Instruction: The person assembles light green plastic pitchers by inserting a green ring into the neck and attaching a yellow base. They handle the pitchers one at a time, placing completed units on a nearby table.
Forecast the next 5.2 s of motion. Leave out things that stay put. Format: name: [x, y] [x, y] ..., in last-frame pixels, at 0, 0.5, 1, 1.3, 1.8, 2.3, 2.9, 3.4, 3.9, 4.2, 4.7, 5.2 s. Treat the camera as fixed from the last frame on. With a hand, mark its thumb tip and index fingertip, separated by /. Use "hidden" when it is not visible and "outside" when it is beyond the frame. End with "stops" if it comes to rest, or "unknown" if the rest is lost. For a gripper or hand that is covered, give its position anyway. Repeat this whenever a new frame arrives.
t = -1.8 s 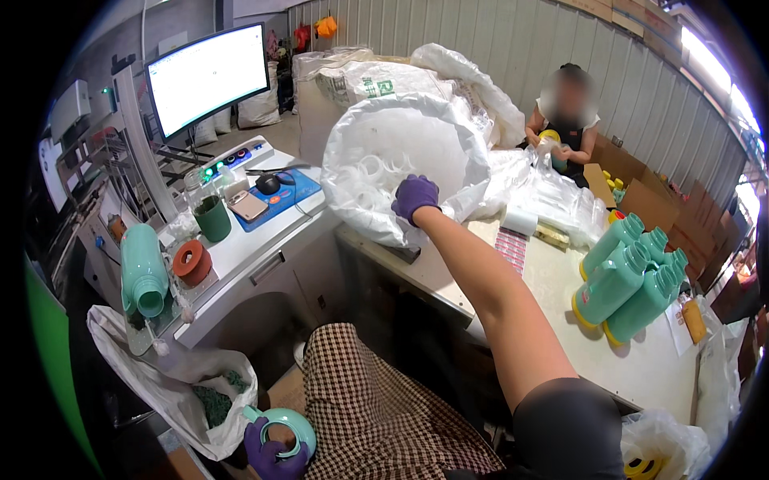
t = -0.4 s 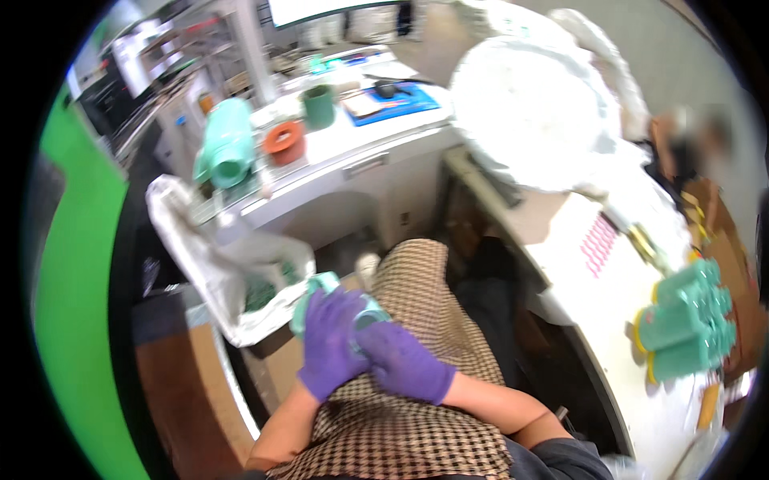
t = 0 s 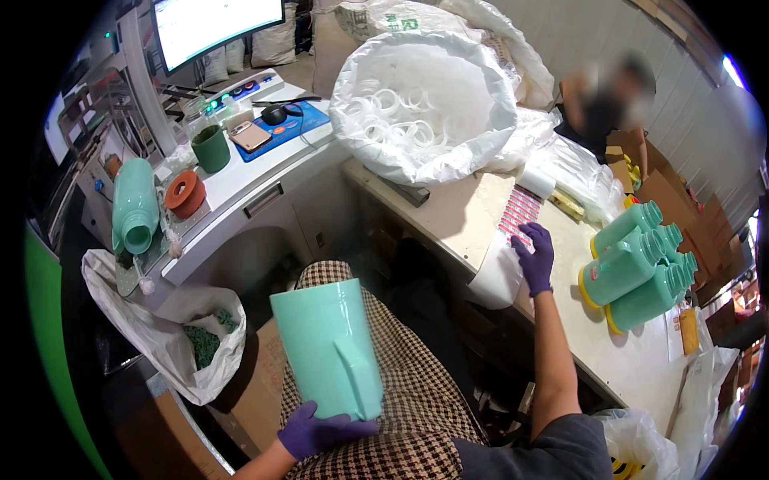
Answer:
light green plastic pitcher: [327, 350] [335, 343] [335, 338] [292, 342] [165, 402] [115, 242] [128, 198] [132, 205] stops
light green plastic pitcher: [135, 205] [135, 205] [135, 205] [135, 205] [135, 193] [315, 332] [350, 398] [373, 409] [309, 273] [354, 281] [410, 315] [390, 327]
small red and white sticker: hidden hidden [335, 308] [280, 281] hidden hidden hidden hidden hidden hidden hidden hidden
left hand: [334, 415]/[355, 410] [340, 401]/[371, 400] [344, 403]/[368, 401] [314, 429]/[298, 406] [163, 468]/[158, 450] [153, 283]/[125, 283] [175, 227]/[136, 208] [317, 426]/[330, 362] [253, 303]/[236, 275] [291, 321]/[268, 284] [296, 319]/[327, 301] [287, 331]/[304, 313]
right hand: [513, 242]/[520, 231] [502, 245]/[506, 244] [340, 302]/[348, 298] [354, 246]/[365, 220] [163, 233]/[156, 229] [424, 338]/[421, 312] [424, 398]/[427, 362] [373, 431]/[360, 392] [586, 479]/outside [573, 475]/outside [579, 472]/[601, 455] [607, 383]/[619, 335]

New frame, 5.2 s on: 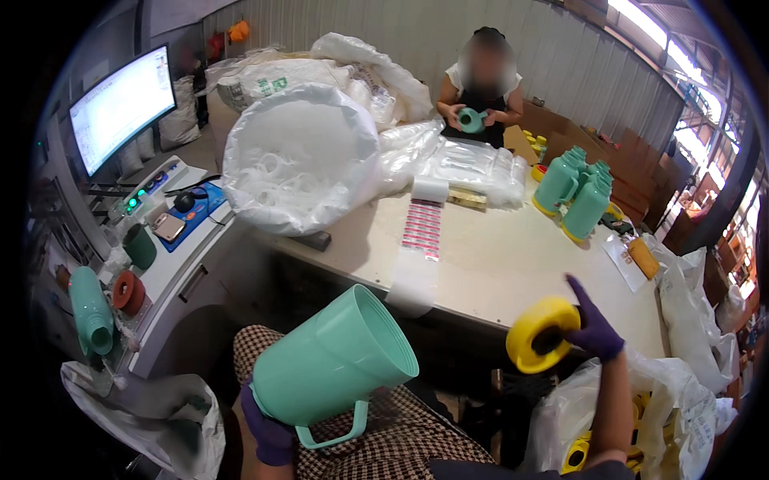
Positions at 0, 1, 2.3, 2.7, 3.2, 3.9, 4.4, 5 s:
light green plastic pitcher: [333, 364] [335, 362] [535, 234] [523, 220] stops
light green plastic pitcher: hidden hidden hidden hidden hidden outside outside [173, 443]
yellow round plastic base: [542, 335] [407, 320] [507, 269] [507, 256] stops
left hand: [248, 392]/[257, 373] [258, 393]/[260, 381] [333, 373]/[333, 360] [323, 370]/[322, 357] [213, 466]/[210, 462] outside outside outside
right hand: [563, 344]/[558, 297] [424, 349]/[411, 310] [514, 259]/[558, 245] [490, 245]/[526, 228] outside outside outside/[314, 470] [287, 447]/[260, 391]

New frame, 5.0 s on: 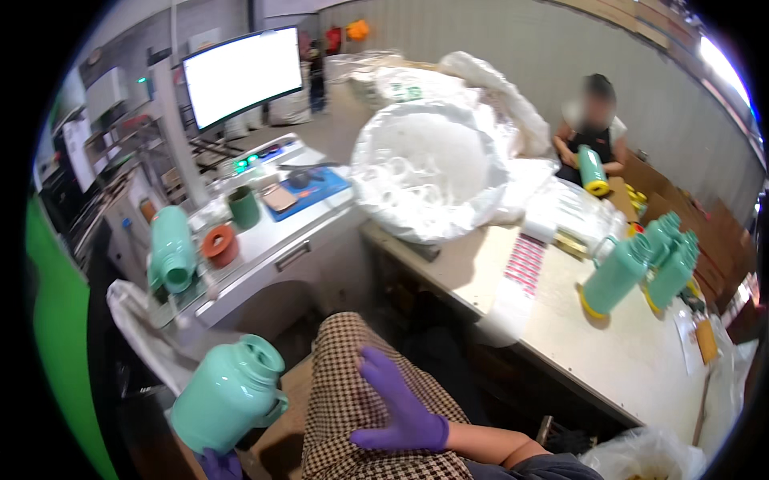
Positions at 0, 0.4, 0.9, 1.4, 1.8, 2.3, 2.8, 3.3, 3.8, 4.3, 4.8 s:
light green plastic pitcher: [228, 394] [300, 385] [302, 398] [297, 403] [299, 396] [302, 405] [300, 421] [293, 412] [292, 406] [299, 398] [302, 396]
left hand: [218, 448]/[201, 437] [265, 439]/[213, 400] [342, 423]/[308, 399] [358, 426]/[350, 398] [365, 427]/[353, 404] [344, 421]/[317, 391] [316, 439]/[299, 421] [308, 426]/[292, 422] [309, 418]/[264, 384] [328, 422]/[276, 381] [331, 412]/[293, 384]
right hand: [352, 432]/[352, 375] [328, 417]/[316, 391] [347, 442]/[325, 415] [375, 440]/[356, 420] [359, 429]/[361, 422] [376, 443]/[375, 446] [257, 379]/[233, 332] [427, 188]/[426, 182] [323, 370]/[321, 358] [305, 410]/[298, 407] [313, 415]/[310, 412]

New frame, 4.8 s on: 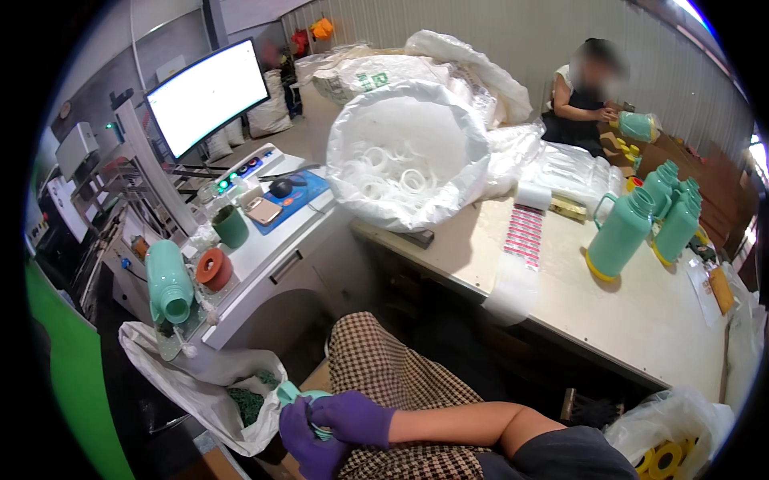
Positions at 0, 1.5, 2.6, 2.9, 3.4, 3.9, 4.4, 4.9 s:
light green plastic pitcher: [310, 410] [288, 427] [296, 420] [304, 383] [364, 390] [374, 381] [348, 387] [198, 462]
small red and white sticker: hidden hidden hidden hidden hidden [393, 344] [351, 343] hidden
left hand: [343, 420]/[298, 400] [353, 424]/[325, 398] [359, 428]/[319, 393] [354, 445]/[342, 434] [396, 460]/[403, 439] [380, 435]/[411, 432] [388, 453]/[390, 437] outside
right hand: [325, 427]/[322, 425] [353, 420]/[339, 420] [360, 436]/[336, 429] [425, 370]/[419, 361] [534, 261]/[539, 259] [404, 331]/[407, 333] [374, 309]/[387, 281] [203, 323]/[187, 317]

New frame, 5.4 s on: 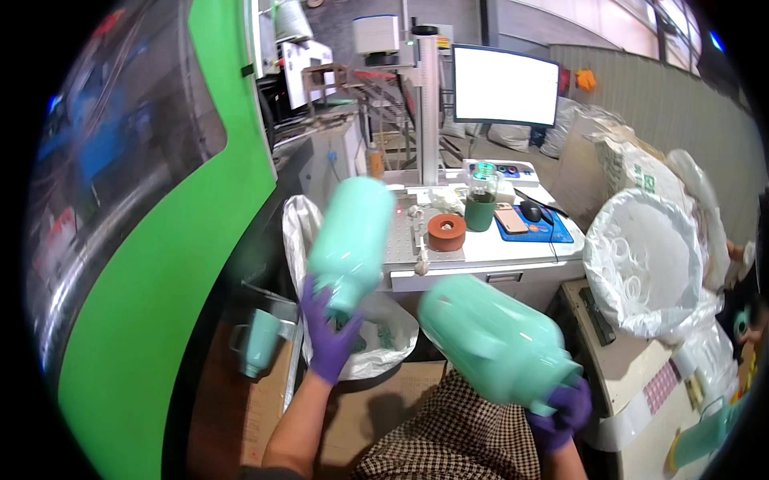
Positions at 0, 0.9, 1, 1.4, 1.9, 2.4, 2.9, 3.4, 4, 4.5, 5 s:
light green plastic pitcher: [495, 342] [509, 450] [510, 453] [493, 462] [493, 406] [564, 422] [562, 440] [536, 428] [545, 470] [573, 439] [557, 448]
light green plastic pitcher: [351, 244] [392, 200] [393, 201] [399, 207] stops
yellow round plastic base: hidden hidden hidden hidden hidden hidden hidden hidden outside [610, 458] [591, 465]
left hand: [360, 314]/[326, 287] [409, 245]/[401, 212] [415, 248]/[403, 213] outside/[541, 444] [452, 349]/[457, 335] [493, 393]/[516, 394] [501, 440]/[510, 424] [487, 434]/[498, 405] [505, 414]/[518, 416] [504, 398]/[513, 396] [500, 395]/[506, 398]
right hand: [519, 400]/[539, 391] [553, 469]/[566, 454] [547, 472]/[562, 457] [473, 474]/[486, 453] outside outside outside unknown

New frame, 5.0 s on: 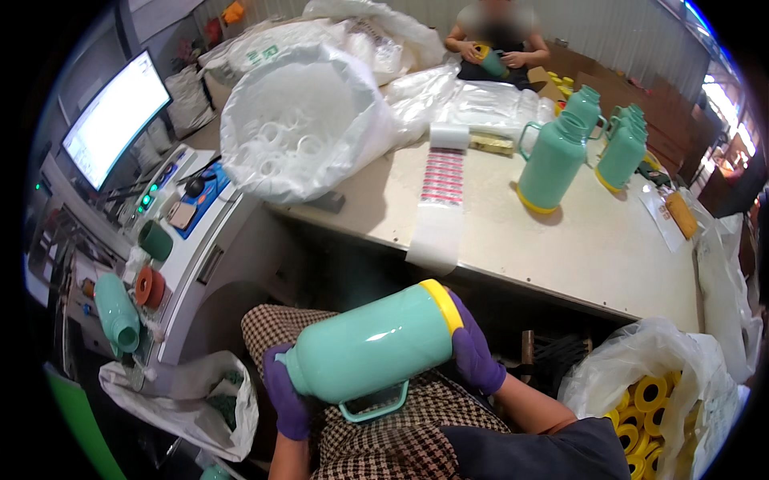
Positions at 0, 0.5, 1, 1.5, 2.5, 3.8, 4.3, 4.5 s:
light green plastic pitcher: [367, 348] [392, 354] [480, 309] [637, 226] [625, 218] stops
yellow round plastic base: [442, 307] [477, 341] [558, 289] [599, 255] [594, 251] stops
wooden folding stool with black straps: [550, 353] [550, 353] [550, 353] [550, 353] [536, 347] [488, 336] stops
left hand: [277, 360]/[291, 352] [295, 353]/[299, 333] [426, 379]/[409, 315] [341, 345]/[348, 338] [381, 369]/[383, 363] [381, 375]/[382, 370] [388, 377]/[388, 371] [388, 376]/[388, 370]
right hand: [460, 327]/[448, 290] [465, 308]/[453, 270] [499, 320]/[547, 282] [613, 241]/[652, 245] [482, 332]/[490, 324] [522, 382]/[529, 367] [502, 402]/[503, 402] [528, 395]/[527, 395]

